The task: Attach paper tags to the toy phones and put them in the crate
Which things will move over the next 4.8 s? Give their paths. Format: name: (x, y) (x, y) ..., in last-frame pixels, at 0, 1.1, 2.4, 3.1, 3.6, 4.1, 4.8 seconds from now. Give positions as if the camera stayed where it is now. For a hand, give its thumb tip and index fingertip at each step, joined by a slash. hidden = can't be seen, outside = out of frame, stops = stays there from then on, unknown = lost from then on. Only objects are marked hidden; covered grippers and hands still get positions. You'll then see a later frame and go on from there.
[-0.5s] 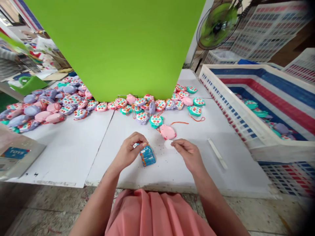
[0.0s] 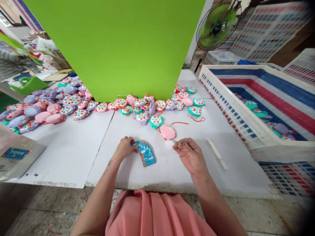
pink toy phone: (168, 132) (168, 132) (168, 132) (168, 132) (170, 142) (173, 147) (172, 152)
blue paper tag: (134, 144) (155, 145) (164, 167) (186, 152) (175, 154) (173, 159) (171, 147)
left hand: (136, 147)/(134, 143) (158, 148)/(156, 147) (168, 156)/(163, 156) (174, 125)/(170, 123) (173, 134)/(171, 139) (174, 147)/(174, 150) (176, 156)/(183, 156)
right hand: (184, 143)/(182, 144) (163, 151)/(161, 154) (167, 162)/(168, 165) (190, 150)/(189, 155) (177, 150)/(179, 154) (173, 150)/(173, 155) (175, 147)/(174, 148)

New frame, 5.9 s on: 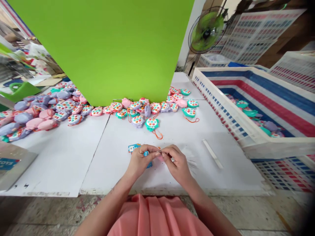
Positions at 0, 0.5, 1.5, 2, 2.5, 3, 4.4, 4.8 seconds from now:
pink toy phone: (159, 158) (160, 158) (291, 103) (263, 118) stops
blue paper tag: hidden hidden (134, 148) (134, 148) (134, 148) hidden (153, 150) (156, 149)
left hand: (159, 153)/(158, 152) (160, 155)/(158, 155) (169, 169)/(169, 158) (164, 163)/(168, 164) (156, 151)/(158, 153) (145, 150)/(147, 150) (154, 154)/(152, 153) (158, 154)/(156, 152)
right hand: (164, 154)/(160, 154) (164, 155)/(161, 158) (257, 108)/(246, 102) (167, 157)/(163, 151) (167, 157)/(162, 157) (181, 146)/(181, 147) (162, 154)/(161, 155) (163, 154)/(161, 157)

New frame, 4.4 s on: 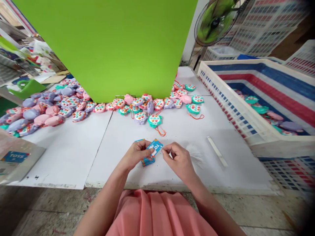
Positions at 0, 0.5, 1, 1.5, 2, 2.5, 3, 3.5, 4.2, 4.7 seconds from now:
teal toy phone: (155, 120) (155, 120) (155, 120) (155, 120) (155, 120) (156, 117) (164, 124) (172, 136) (170, 137) (169, 138)
blue paper tag: (156, 147) (158, 145) (165, 155) (166, 169) (180, 157) (184, 157) (181, 157) (183, 159) hidden hidden
left hand: (157, 150)/(155, 150) (160, 150)/(158, 149) (163, 154)/(161, 152) (166, 162)/(167, 165) (183, 150)/(183, 151) (160, 126)/(160, 128) (164, 129)/(163, 130) (172, 140)/(170, 141) (173, 148)/(178, 146) (174, 156)/(172, 157)
right hand: (165, 150)/(164, 152) (165, 151)/(163, 153) (165, 155)/(166, 157) (166, 168)/(166, 167) (183, 156)/(180, 153) (184, 151)/(183, 155) (178, 147)/(178, 150) (173, 146)/(173, 149) (170, 143)/(169, 144) (168, 147)/(169, 146)

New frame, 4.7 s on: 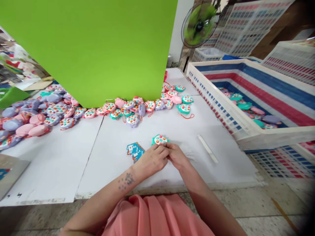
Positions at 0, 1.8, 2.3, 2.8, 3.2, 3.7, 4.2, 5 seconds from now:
teal toy phone: (160, 140) (153, 148) (270, 88) (264, 121) stops
teal toy phone: (184, 109) (184, 109) (184, 109) (184, 109) (163, 130) (161, 133) stops
blue paper tag: hidden (160, 150) (268, 84) hidden hidden hidden hidden hidden
left hand: (165, 158)/(164, 159) (155, 151)/(157, 146) (159, 159)/(162, 157) (160, 163)/(162, 157) (162, 163)/(165, 160) (159, 157)/(161, 157) (149, 153)/(151, 157) (133, 148)/(131, 145)
right hand: (160, 150)/(161, 148) (166, 140)/(166, 144) (257, 92)/(262, 85) unknown

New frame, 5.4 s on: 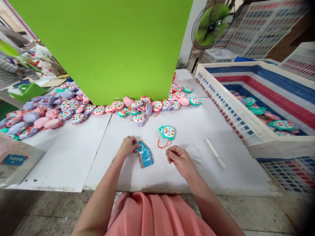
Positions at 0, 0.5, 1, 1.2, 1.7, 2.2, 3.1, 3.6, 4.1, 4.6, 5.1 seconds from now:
teal toy phone: (168, 132) (168, 132) (168, 132) (168, 132) (168, 132) (168, 132) (167, 132) (167, 134) (166, 138) (165, 141) (160, 141)
blue paper tag: (139, 144) (138, 144) (140, 142) (148, 146) (151, 147) (156, 154) (171, 151) (171, 149) (166, 150) stops
left hand: (138, 146)/(136, 143) (138, 146)/(137, 141) (143, 144)/(142, 143) (150, 145)/(150, 146) (154, 150)/(156, 148) (156, 150)/(156, 150) (159, 135)/(161, 136) (162, 136)/(162, 138) (164, 143)/(166, 145) (168, 150)/(171, 151) (171, 162)/(171, 163)
right hand: (168, 152)/(168, 152) (166, 153)/(166, 153) (162, 154)/(163, 155) (158, 152)/(159, 154) (160, 151)/(160, 153) (158, 152)/(159, 154) (172, 148)/(170, 152) (171, 145)/(172, 150) (167, 145)/(167, 148) (164, 145)/(164, 147) (163, 148)/(163, 148)

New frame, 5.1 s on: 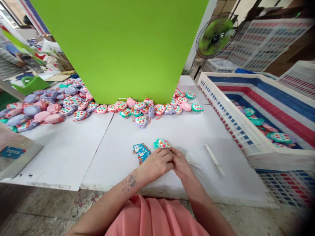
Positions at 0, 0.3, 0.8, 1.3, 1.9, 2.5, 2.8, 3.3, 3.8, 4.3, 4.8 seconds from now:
teal toy phone: (162, 144) (164, 142) (161, 145) (162, 144) (161, 145) (162, 148) (162, 149) (176, 143) hidden hidden hidden
blue paper tag: (171, 153) (172, 153) (160, 153) (160, 154) (160, 154) (160, 160) (160, 161) (186, 138) hidden hidden hidden
left hand: (172, 166)/(172, 167) (165, 153)/(165, 153) (158, 148)/(159, 147) (157, 148)/(160, 149) (160, 149)/(160, 150) (162, 150)/(161, 152) (161, 152)/(162, 154) (158, 150)/(161, 149) (161, 155)/(164, 155) (128, 116)/(125, 111) unknown
right hand: (165, 151)/(165, 152) (165, 151)/(164, 150) (163, 150)/(160, 150) (164, 151)/(160, 151) (164, 152)/(161, 153) (164, 153)/(162, 156) (165, 154)/(162, 157) (199, 131)/(195, 132) (279, 101)/(283, 97) (166, 110)/(164, 108) (148, 106)/(149, 105)

